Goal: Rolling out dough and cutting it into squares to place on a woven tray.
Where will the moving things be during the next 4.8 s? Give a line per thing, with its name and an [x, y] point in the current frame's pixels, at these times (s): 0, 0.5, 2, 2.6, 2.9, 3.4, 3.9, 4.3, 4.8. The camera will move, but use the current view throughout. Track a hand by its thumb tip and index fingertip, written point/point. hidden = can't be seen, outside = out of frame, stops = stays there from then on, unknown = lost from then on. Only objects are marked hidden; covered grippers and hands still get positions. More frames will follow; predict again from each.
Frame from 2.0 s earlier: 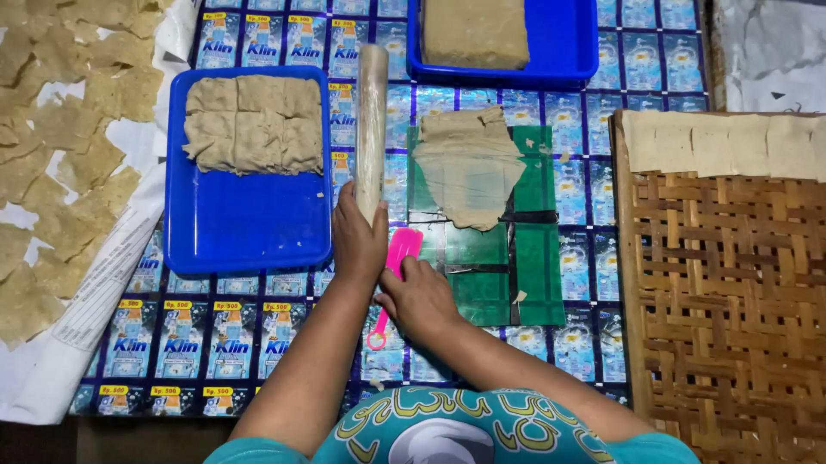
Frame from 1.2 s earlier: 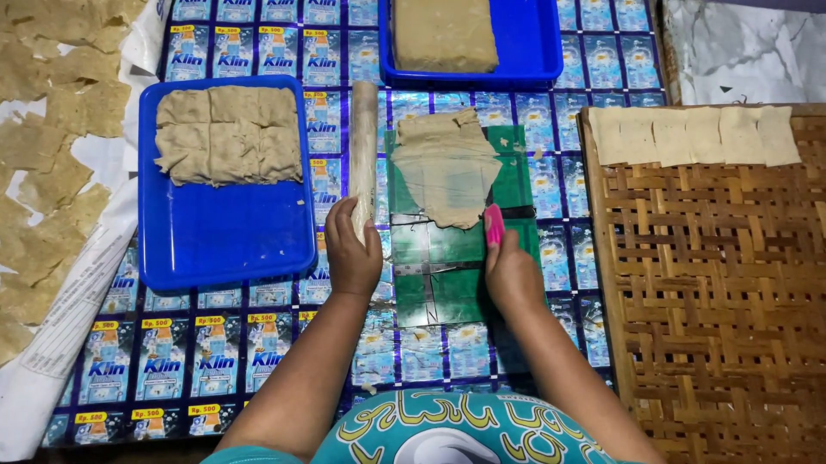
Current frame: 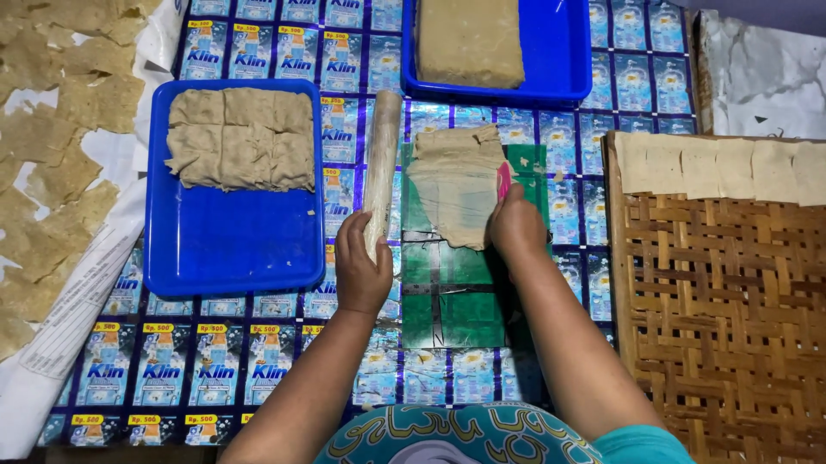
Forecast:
pink plastic spatula: [505, 196] [449, 254] [506, 186] [573, 169] [557, 163] [521, 161] [478, 165] [547, 202] [548, 212]
right hand: [504, 201]/[511, 203] [445, 258]/[454, 259] [509, 191]/[512, 189] [556, 175]/[558, 173] [535, 170]/[542, 171] [502, 169]/[505, 167] [457, 176]/[462, 171] [527, 207]/[529, 206] [527, 216]/[532, 217]

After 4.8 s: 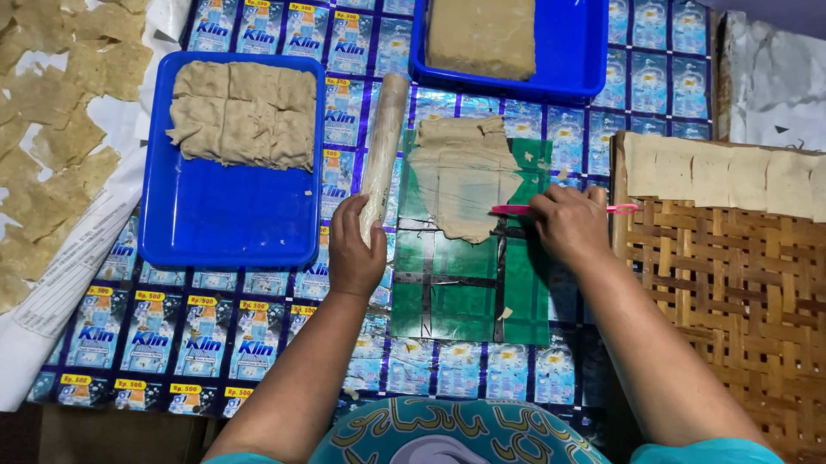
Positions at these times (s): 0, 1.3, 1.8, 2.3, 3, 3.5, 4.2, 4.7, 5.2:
pink plastic spatula: [558, 210] [558, 255] [569, 177] [544, 209] [508, 182] [476, 256] [515, 264] [461, 290] [544, 245]
left hand: [375, 224]/[368, 200] [374, 223]/[367, 198] [377, 225]/[370, 201] [377, 224]/[368, 199] [377, 226]/[369, 202] [376, 227]/[369, 202] [370, 229]/[383, 211] [426, 185]/[442, 163] [491, 237]/[482, 182]
right hand: [535, 213]/[540, 214] [546, 259]/[531, 241] [563, 171]/[549, 172] [523, 214]/[548, 202] [509, 189]/[509, 182] [479, 266]/[486, 247] [515, 258]/[509, 263] [471, 299]/[446, 275] [550, 246]/[540, 246]

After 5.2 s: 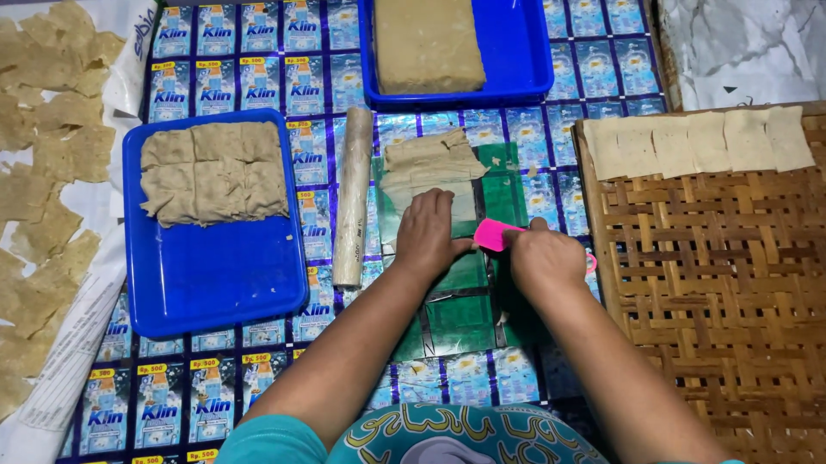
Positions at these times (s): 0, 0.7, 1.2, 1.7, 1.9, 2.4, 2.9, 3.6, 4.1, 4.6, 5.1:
pink plastic spatula: [523, 244] [523, 216] [514, 213] stops
cut dough square: [447, 200] [434, 186] [436, 192] [524, 235] [567, 253] [808, 241] outside outside outside outside outside
left hand: [471, 245]/[451, 194] [443, 185]/[433, 185] [436, 175]/[426, 175] [498, 210]/[504, 223] [544, 233]/[544, 251] [596, 298]/[589, 296] [599, 300]/[593, 298] stops
right hand: [527, 245]/[519, 246] [511, 219]/[506, 213] [485, 208]/[471, 203] [560, 234]/[557, 220] [611, 251]/[606, 236] outside outside outside outside outside outside

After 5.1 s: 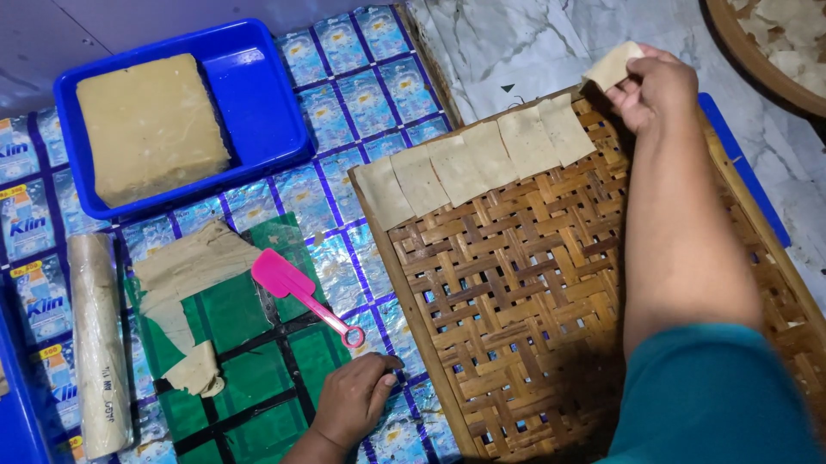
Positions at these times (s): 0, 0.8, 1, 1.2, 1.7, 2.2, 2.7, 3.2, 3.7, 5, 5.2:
pink plastic spatula: [303, 295] [303, 295] [303, 295] [303, 295] [303, 295] [315, 291] [287, 376] [240, 372] [261, 387] [227, 293] [219, 366]
cut dough square: [613, 64] [598, 108] [598, 109] [595, 110] [590, 125] stops
small dough scrap: [195, 371] [195, 371] [195, 371] [195, 371] [195, 371] [195, 371] [195, 371] [201, 358] [198, 334] hidden hidden
left hand: [393, 375]/[396, 368] [395, 375]/[395, 371] [393, 377]/[395, 371] [394, 377]/[395, 371] [379, 369]/[396, 371] [293, 375]/[298, 373] [181, 426]/[155, 403] [178, 428]/[154, 399] [180, 424]/[160, 395] [125, 369]/[68, 343] [114, 379]/[60, 351]
right hand: [637, 63]/[642, 49] [624, 118]/[625, 106] [624, 119]/[625, 108] [623, 128]/[618, 114] [563, 192]/[564, 172] [338, 318]/[347, 301] [333, 366]/[305, 363] [281, 374]/[261, 361] [309, 377]/[282, 368] [273, 279]/[273, 272] [273, 350]/[274, 343]

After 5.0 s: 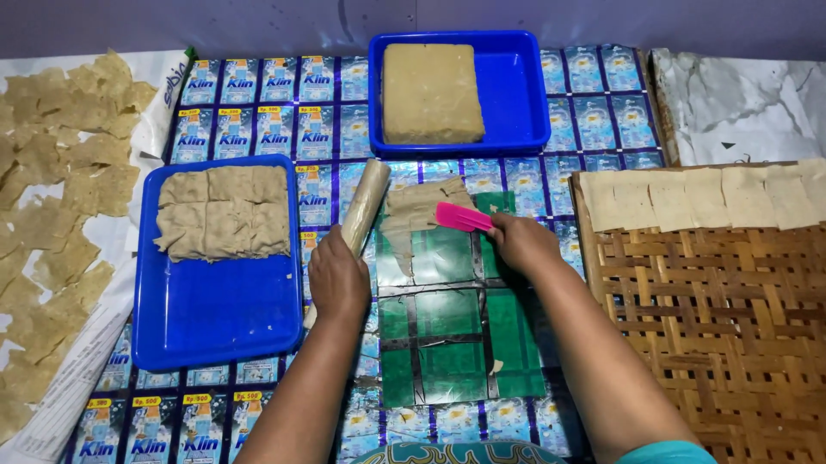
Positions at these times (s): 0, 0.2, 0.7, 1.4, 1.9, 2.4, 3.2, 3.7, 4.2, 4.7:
plastic-wrapped rolling pin: [348, 236] [364, 232] [435, 229] [432, 204] [430, 212] [429, 223] [432, 240] [439, 260] [434, 233] [429, 224]
pink plastic spatula: [487, 226] [474, 279] [421, 334] stops
left hand: [357, 263]/[336, 227] [366, 265]/[347, 228] [426, 248]/[434, 211] [388, 171]/[381, 188] [387, 184]/[381, 199] [391, 196]/[380, 185] [397, 228]/[387, 199] [408, 281]/[399, 246] [398, 217]/[389, 191] [380, 186]/[364, 152]
right hand: [495, 232]/[490, 227] [486, 289]/[481, 285] [479, 210]/[495, 197] [470, 175]/[482, 185] [470, 185]/[481, 196] [465, 192]/[477, 183] [461, 215]/[474, 186] [471, 266]/[492, 225] [461, 202]/[473, 175] [455, 168]/[471, 136]

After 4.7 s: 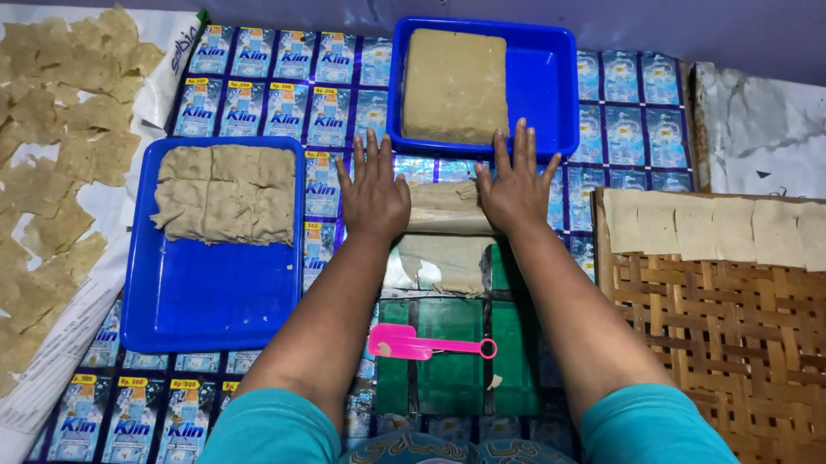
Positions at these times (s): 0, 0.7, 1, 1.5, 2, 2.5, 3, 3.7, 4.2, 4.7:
plastic-wrapped rolling pin: [445, 220] [441, 244] [441, 243] [445, 217] [442, 224] [441, 230] [439, 257] [375, 221] stops
pink plastic spatula: [427, 344] [427, 344] [427, 344] [427, 344] [427, 344] [427, 344] [427, 344] [496, 306] [497, 307] [491, 277]
left hand: [400, 176]/[386, 138] [404, 252]/[399, 223] [408, 242]/[401, 214] [403, 184]/[394, 159] [402, 199]/[394, 169] [403, 218]/[394, 186] [406, 285]/[389, 252] [387, 282]/[386, 258] stops
right hand: [479, 164]/[499, 132] [476, 240]/[498, 206] [476, 236]/[503, 202] [481, 177]/[497, 145] [477, 197]/[494, 166] [475, 214]/[496, 178] [475, 293]/[481, 266] [492, 317]/[500, 318] [496, 318]/[506, 319] [492, 284]/[500, 286]

